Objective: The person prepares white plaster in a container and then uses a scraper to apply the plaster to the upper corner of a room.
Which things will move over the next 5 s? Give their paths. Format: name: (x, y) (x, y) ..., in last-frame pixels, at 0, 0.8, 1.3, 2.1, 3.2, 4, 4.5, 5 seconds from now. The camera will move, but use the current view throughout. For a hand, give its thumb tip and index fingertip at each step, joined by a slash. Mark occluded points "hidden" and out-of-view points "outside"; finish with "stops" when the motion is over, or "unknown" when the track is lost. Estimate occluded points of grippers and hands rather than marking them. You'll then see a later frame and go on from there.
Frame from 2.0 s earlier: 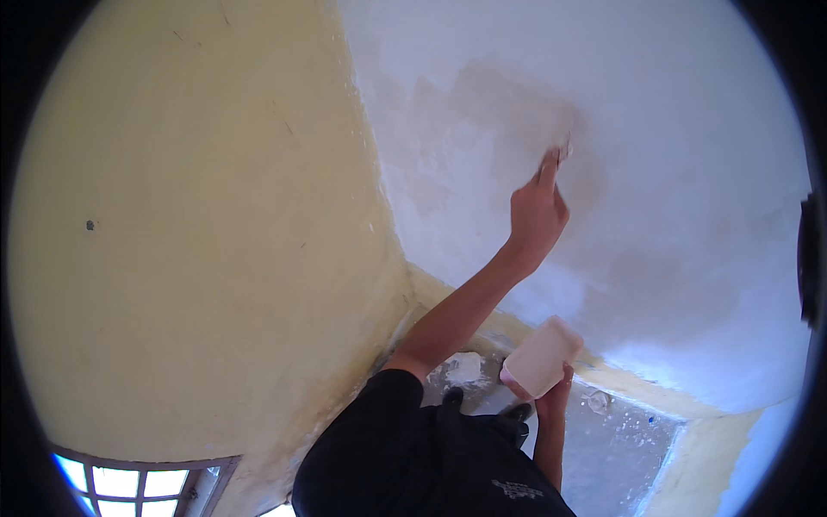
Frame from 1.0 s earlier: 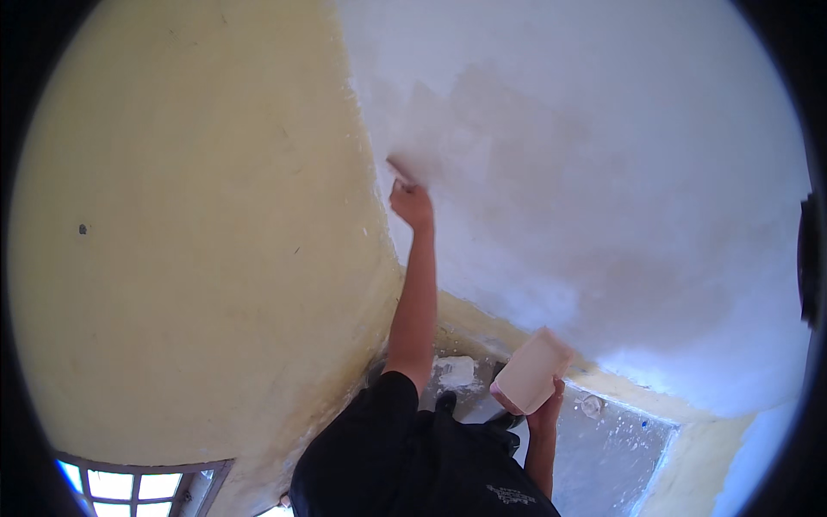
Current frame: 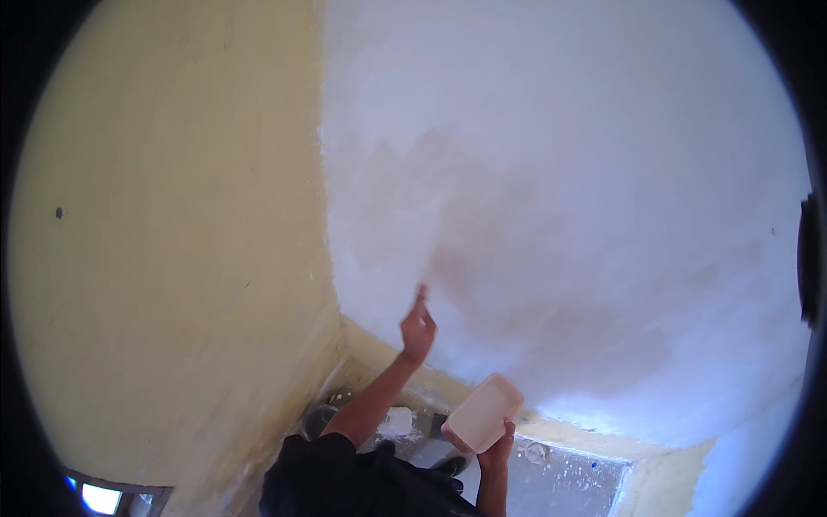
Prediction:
red plaster scraper: (426, 274) (424, 253) (393, 307) (453, 376) (431, 374) (406, 288) (362, 3) (335, 11)
pink rectangular plaster container: (483, 414) (478, 414) (474, 412) (451, 400) (440, 393) (444, 387) stops
left hand: (424, 307)/(423, 287) (426, 285)/(425, 263) (395, 325)/(394, 319) (442, 385)/(443, 378) (410, 376)/(420, 367) (384, 293)/(391, 282) (367, 26)/(364, 14) (350, 29)/(340, 19)
right hand: (508, 418)/(495, 402) (504, 418)/(489, 404) (501, 415)/(486, 403) (473, 402)/(461, 394) (466, 392)/(451, 384) (470, 388)/(456, 380) (470, 392)/(455, 382) (463, 383)/(439, 373)

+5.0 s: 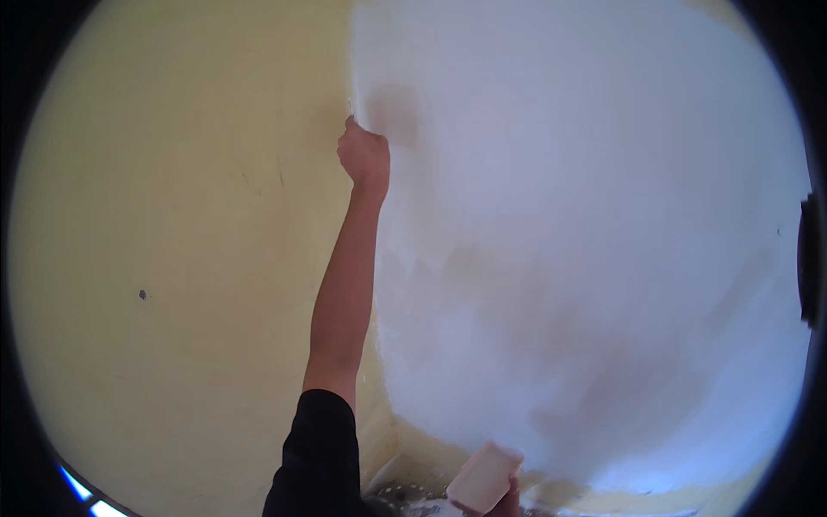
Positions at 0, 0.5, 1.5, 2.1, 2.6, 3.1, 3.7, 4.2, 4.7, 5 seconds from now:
red plaster scraper: (354, 116) (415, 97) (436, 215) (486, 217) (417, 219) (350, 200) (436, 201) (442, 225) (378, 164) (449, 247)
pink rectangular plaster container: (485, 478) (482, 465) (459, 478) (457, 488) (477, 495) (471, 490) stops
left hand: (369, 133)/(359, 124) (428, 119)/(420, 101) (415, 259)/(420, 224) (471, 257)/(481, 225) (419, 259)/(424, 231) (354, 216)/(350, 205) (426, 224)/(431, 201) (431, 259)/(437, 232) (381, 196)/(377, 173) (431, 281)/(440, 256)
right hand: (504, 472)/(479, 464) (486, 465)/(460, 460) (488, 473)/(459, 466) (488, 483)/(466, 475) (503, 487)/(487, 478) (496, 489)/(481, 480) stops

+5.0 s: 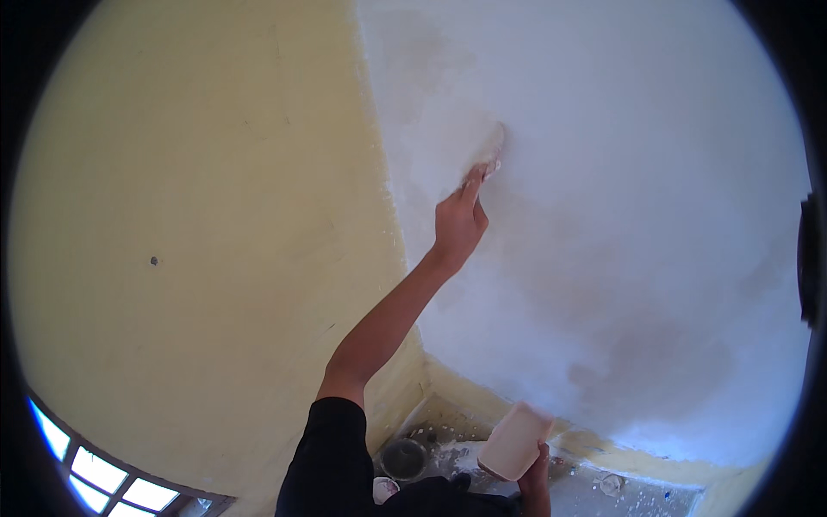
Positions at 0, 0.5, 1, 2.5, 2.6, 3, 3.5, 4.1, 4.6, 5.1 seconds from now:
red plaster scraper: (488, 155) (488, 184) (388, 135) (415, 132) (421, 126) (570, 173) (448, 150) (418, 150) (558, 345) (525, 393)
pink rectangular plaster container: (516, 442) (516, 448) (520, 450) (565, 461) (567, 462) (582, 468) (551, 459) (542, 453) (554, 431) (525, 417)
left hand: (471, 195)/(479, 165) (489, 229)/(493, 194) (396, 158)/(385, 140) (414, 156)/(408, 149) (421, 150)/(414, 143) (558, 214)/(566, 192) (471, 199)/(465, 171) (444, 168)/(435, 158) (544, 343)/(538, 346) (520, 406)/(515, 404)
right hand: (543, 440)/(526, 430) (544, 446)/(527, 435) (548, 449)/(530, 437) (590, 458)/(572, 447) (592, 459)/(574, 448) (606, 465)/(587, 450) (583, 458)/(565, 445) (573, 451)/(553, 438) (579, 432)/(561, 423) (546, 416)/(533, 410)

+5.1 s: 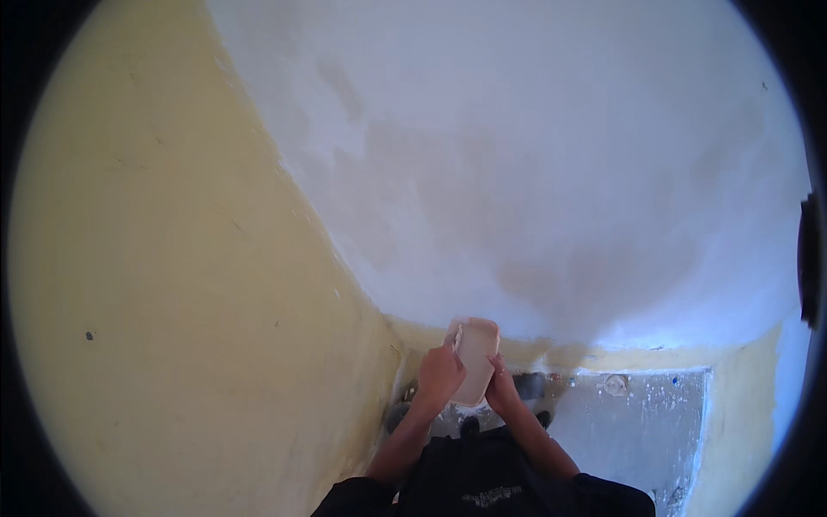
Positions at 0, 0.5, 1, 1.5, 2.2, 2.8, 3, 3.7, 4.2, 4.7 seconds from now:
red plaster scraper: (457, 339) (439, 336) (466, 351) (442, 351) (387, 294) (383, 171) (315, 206) (363, 62) (297, 173) (311, 233)
pink rectangular plaster container: (472, 361) (460, 363) (462, 365) (469, 362) (489, 364) stops
left hand: (456, 354)/(452, 352) (443, 352)/(438, 353) (461, 354)/(459, 352) (428, 350)/(434, 347) (373, 302)/(379, 291) (397, 201)/(383, 173) (325, 217)/(321, 211) (393, 90)/(378, 75) (325, 194)/(308, 178) (325, 235)/(326, 233)
right hand: (492, 355)/(479, 351) (482, 355)/(470, 352) (485, 356)/(469, 353) (494, 354)/(476, 351) (520, 354)/(501, 348) stops

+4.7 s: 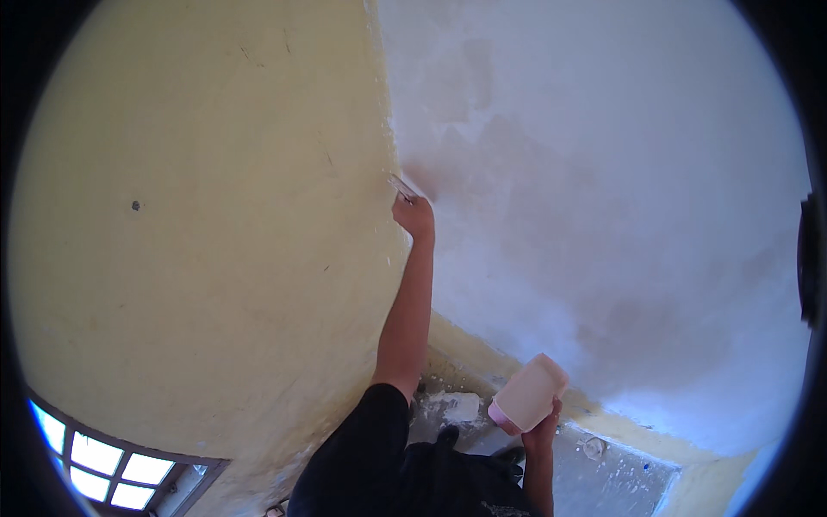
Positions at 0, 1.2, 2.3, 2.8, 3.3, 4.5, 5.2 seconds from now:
red plaster scraper: (406, 189) (485, 188) (559, 156) (516, 204) (433, 156) (505, 200) (568, 224)
pink rectangular plaster container: (529, 394) (537, 403) (546, 400) (541, 401) (537, 404) hidden (543, 399)
left hand: (421, 197)/(421, 195) (489, 220)/(486, 193) (538, 194)/(537, 160) (510, 240)/(515, 213) (442, 173)/(435, 158) (498, 237)/(495, 211) (554, 263)/(567, 236)

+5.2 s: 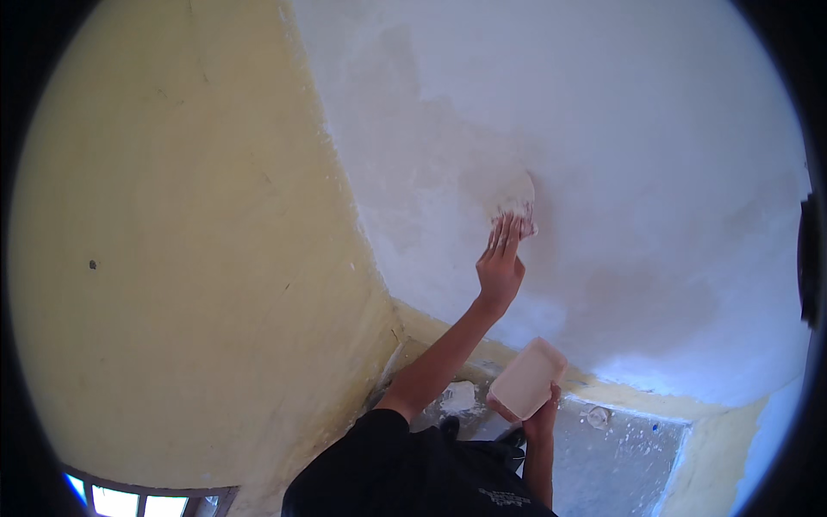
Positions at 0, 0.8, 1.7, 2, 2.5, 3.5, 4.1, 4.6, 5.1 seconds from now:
red plaster scraper: (514, 204) (504, 341) (474, 345) (295, 150) (361, 173) (400, 120) (336, 207) (290, 155) (399, 133)
pink rectangular plaster container: (526, 380) (507, 369) (508, 359) (506, 357) (506, 358) (508, 361) (502, 357) (497, 365) (500, 355)
left hand: (507, 246)/(514, 216) (495, 361)/(498, 347) (449, 357)/(455, 339) (311, 184)/(301, 164) (364, 207)/(359, 185) (401, 166)/(395, 133) (345, 234)/(341, 221) (299, 170)/(298, 166) (411, 182)/(403, 148)
right hand: (555, 381)/(540, 367) (528, 370)/(515, 360) (534, 351)/(515, 344) (538, 349)/(515, 343) (539, 346)/(516, 338) (536, 352)/(515, 344) (529, 347)/(507, 341) (525, 354)/(503, 349) (529, 345)/(508, 340)

